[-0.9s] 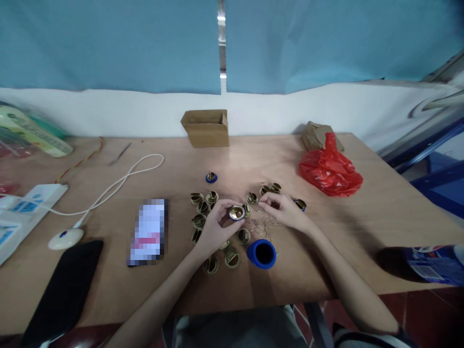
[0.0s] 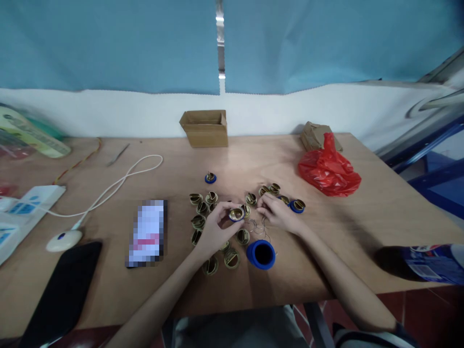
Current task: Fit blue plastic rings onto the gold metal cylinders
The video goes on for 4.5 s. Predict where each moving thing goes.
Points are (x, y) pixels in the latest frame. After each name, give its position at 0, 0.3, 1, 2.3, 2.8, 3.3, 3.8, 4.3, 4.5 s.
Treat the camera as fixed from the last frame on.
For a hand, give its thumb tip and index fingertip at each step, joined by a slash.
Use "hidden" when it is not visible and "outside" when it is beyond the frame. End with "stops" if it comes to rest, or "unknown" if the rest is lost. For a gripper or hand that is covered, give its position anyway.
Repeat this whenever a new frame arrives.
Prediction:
right hand: (257, 208)/(261, 211) (257, 204)/(260, 206) (252, 206)/(251, 209) (248, 213)/(249, 213) (247, 217)/(247, 218) (245, 223)/(244, 225) (245, 228)/(240, 227) (252, 223)/(241, 222) (251, 222)/(243, 221)

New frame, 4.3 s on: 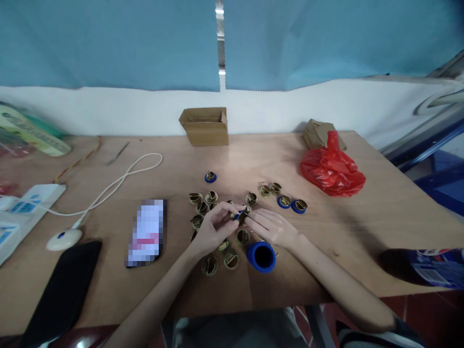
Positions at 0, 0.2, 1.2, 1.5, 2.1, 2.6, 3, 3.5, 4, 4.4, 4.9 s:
gold metal cylinder with blue ring: (241, 216) (241, 215) (240, 217) (241, 218) (240, 213) (239, 212) (242, 214) (238, 213) (268, 203) (290, 219) (293, 221)
left hand: (238, 221)/(237, 217) (238, 222)/(237, 217) (239, 223)/(237, 219) (239, 223)/(237, 220) (239, 221)/(233, 213) (242, 221)/(236, 207) (245, 224)/(240, 208) (238, 221)/(239, 205) (239, 221)/(243, 215) (239, 220)/(242, 221) (239, 221)/(243, 221)
right hand: (252, 224)/(241, 223) (251, 223)/(243, 221) (249, 223)/(243, 222) (249, 224)/(243, 223) (244, 222)/(246, 220) (242, 220)/(245, 219) (246, 214)/(246, 218) (245, 213)/(259, 223) (273, 202)/(285, 208) (293, 217)/(302, 220) (284, 260)/(265, 230)

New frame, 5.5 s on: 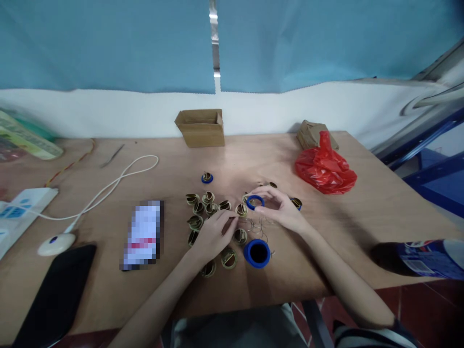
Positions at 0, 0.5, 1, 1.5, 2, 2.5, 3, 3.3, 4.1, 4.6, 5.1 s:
blue plastic ring: (254, 202) (242, 207) (242, 207) (242, 208) (242, 208) (238, 211) (239, 212) (239, 213) (239, 214) (239, 215) (239, 210)
left hand: (234, 219)/(238, 219) (233, 218)/(237, 218) (233, 218)/(238, 218) (232, 217)/(237, 218) (230, 215)/(235, 215) (233, 212)/(237, 208) stops
right hand: (255, 211)/(253, 195) (239, 217)/(237, 201) (240, 214)/(237, 202) (240, 215)/(238, 202) (239, 214)/(239, 202) (239, 221)/(235, 205) (246, 212)/(242, 200) (247, 209)/(240, 207) (245, 214)/(239, 214) (244, 212)/(242, 215) (243, 211)/(239, 210)

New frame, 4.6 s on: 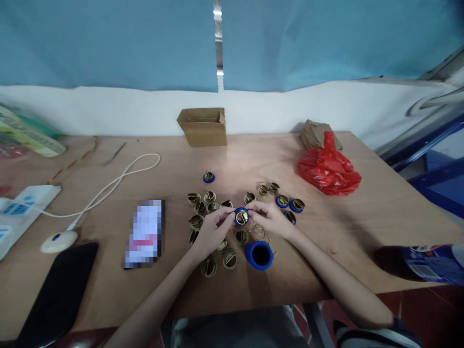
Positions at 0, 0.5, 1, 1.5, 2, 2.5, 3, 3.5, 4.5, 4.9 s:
gold metal cylinder: (242, 217) (241, 210) (242, 211) (239, 214) (235, 211) stops
right hand: (246, 213)/(244, 216) (245, 212)/(241, 210) (246, 211)/(243, 212) (246, 220)/(245, 216) (255, 231)/(254, 219) (254, 230)/(252, 224) (255, 229)/(248, 227) (253, 222)/(249, 222) (243, 216)/(249, 215) (243, 215)/(251, 211)

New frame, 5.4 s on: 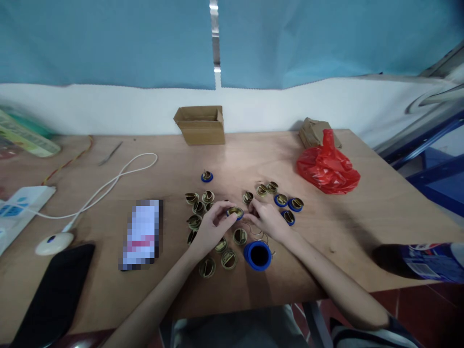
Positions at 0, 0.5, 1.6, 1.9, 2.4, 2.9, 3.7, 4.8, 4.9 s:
left hand: (236, 214)/(235, 209) (235, 214)/(234, 209) (236, 215)/(235, 209) (236, 215)/(235, 209) (237, 216)/(236, 210) (237, 215)/(236, 210) (237, 215)/(236, 210) (241, 225)/(235, 209) (239, 223)/(237, 209)
right hand: (243, 214)/(250, 213) (256, 214)/(255, 212) (242, 213)/(248, 210) (243, 213)/(248, 210) (244, 213)/(248, 210) (243, 214)/(251, 209) (244, 214)/(250, 210) (249, 202)/(254, 210) (250, 205)/(252, 211)

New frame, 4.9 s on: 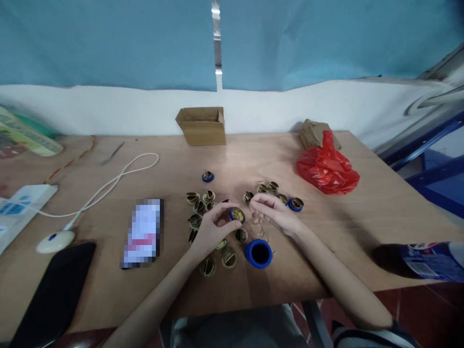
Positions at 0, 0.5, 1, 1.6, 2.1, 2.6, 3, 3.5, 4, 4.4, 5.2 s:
left hand: (240, 222)/(238, 208) (240, 224)/(240, 209) (241, 224)/(240, 210) (242, 228)/(244, 209) (236, 214)/(243, 212) (237, 217)/(242, 215) (238, 220)/(241, 220) (235, 217)/(235, 215) (238, 219)/(236, 216) (239, 220)/(238, 208) (240, 224)/(234, 203)
right hand: (251, 203)/(252, 210) (245, 210)/(244, 213) (241, 218)/(245, 217) (244, 224)/(250, 225) (241, 225)/(242, 224) (241, 225)/(240, 225) (244, 223)/(240, 225) (241, 226)/(238, 221) (246, 219)/(248, 214) (247, 216)/(246, 209) (239, 224)/(239, 209)

